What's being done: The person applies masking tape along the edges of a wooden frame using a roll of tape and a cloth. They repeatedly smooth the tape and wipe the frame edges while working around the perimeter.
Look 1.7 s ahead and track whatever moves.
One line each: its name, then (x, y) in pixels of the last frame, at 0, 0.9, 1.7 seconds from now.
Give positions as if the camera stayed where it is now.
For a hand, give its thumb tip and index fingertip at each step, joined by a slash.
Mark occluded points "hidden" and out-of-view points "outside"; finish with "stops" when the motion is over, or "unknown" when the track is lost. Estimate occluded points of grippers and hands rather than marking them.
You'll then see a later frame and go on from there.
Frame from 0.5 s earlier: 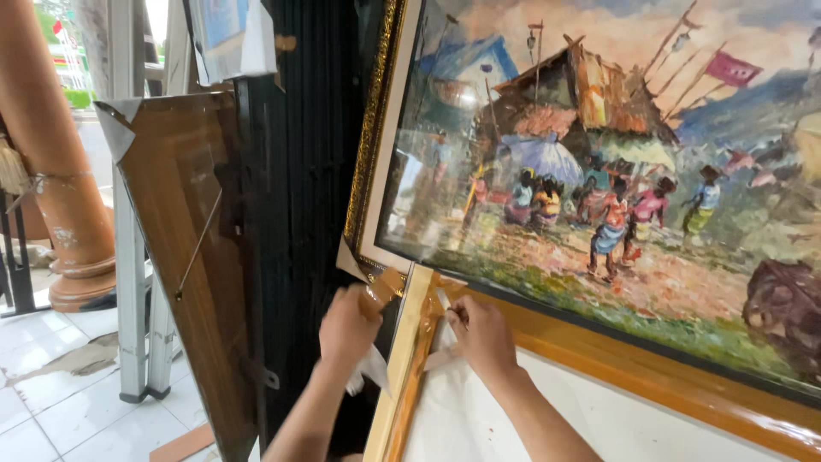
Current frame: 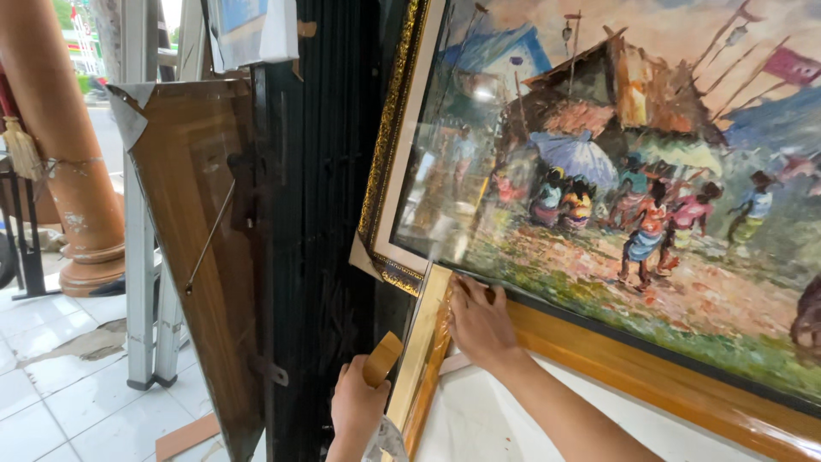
brown tape roll: (382, 358) outside outside
whitish wiping cloth: (389, 440) outside outside
small metal cutter blade: (448, 445) outside outside
left hand: (386, 388)/(375, 367) outside outside
right hand: (446, 319)/(449, 287) outside outside

